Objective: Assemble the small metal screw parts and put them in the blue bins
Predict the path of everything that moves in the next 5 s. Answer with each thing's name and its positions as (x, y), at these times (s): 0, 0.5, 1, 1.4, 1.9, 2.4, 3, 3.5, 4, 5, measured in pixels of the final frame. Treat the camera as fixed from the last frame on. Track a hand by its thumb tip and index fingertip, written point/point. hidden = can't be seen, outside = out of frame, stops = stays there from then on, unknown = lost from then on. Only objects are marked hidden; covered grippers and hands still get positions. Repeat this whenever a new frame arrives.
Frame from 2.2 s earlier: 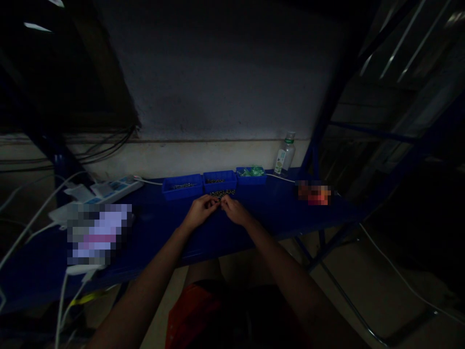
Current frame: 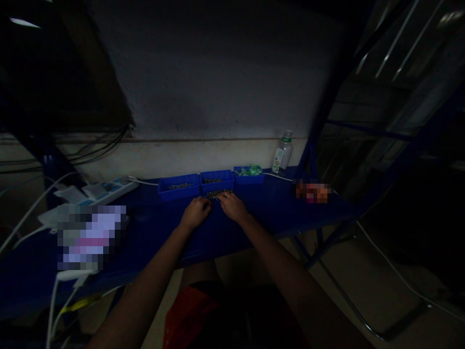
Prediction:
right hand: (222, 202)/(216, 197) (220, 204)/(214, 203) (220, 205)/(213, 201) (217, 204)/(214, 200) (218, 205)/(218, 206) stops

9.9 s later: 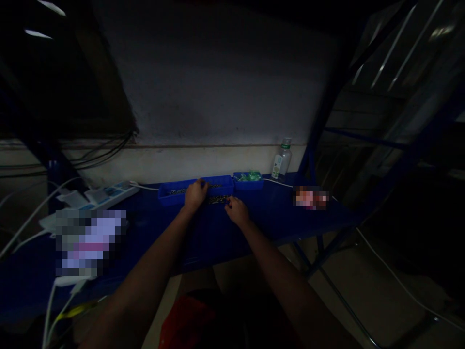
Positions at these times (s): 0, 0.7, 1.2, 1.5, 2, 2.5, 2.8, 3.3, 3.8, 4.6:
left hand: (210, 184)/(206, 184) (211, 210)/(212, 209) (215, 212)/(216, 212) (215, 212)/(216, 212) (213, 213)/(213, 211) (215, 213)/(212, 213) (217, 214)/(215, 214) stops
right hand: (227, 205)/(227, 200) (225, 206)/(225, 206) (218, 211)/(217, 211) (218, 211)/(217, 211) (220, 213)/(216, 211) (218, 209)/(217, 211) (218, 212)/(217, 214) (219, 210)/(218, 210) (218, 212)/(217, 212) (218, 215)/(218, 213)

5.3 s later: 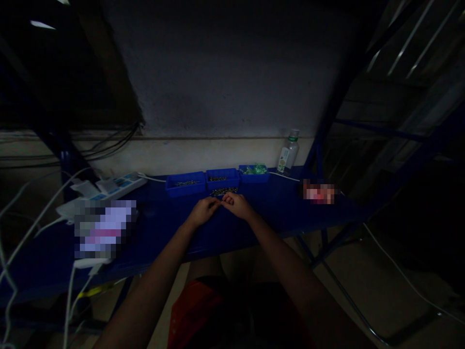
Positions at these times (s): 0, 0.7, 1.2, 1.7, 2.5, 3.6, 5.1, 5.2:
left hand: (221, 204)/(222, 205) (219, 203)/(221, 204) (219, 206)/(221, 206) (219, 204)/(221, 204) (220, 204)/(221, 205) (213, 195)/(212, 192) (219, 203)/(220, 198) (218, 202)/(220, 200)

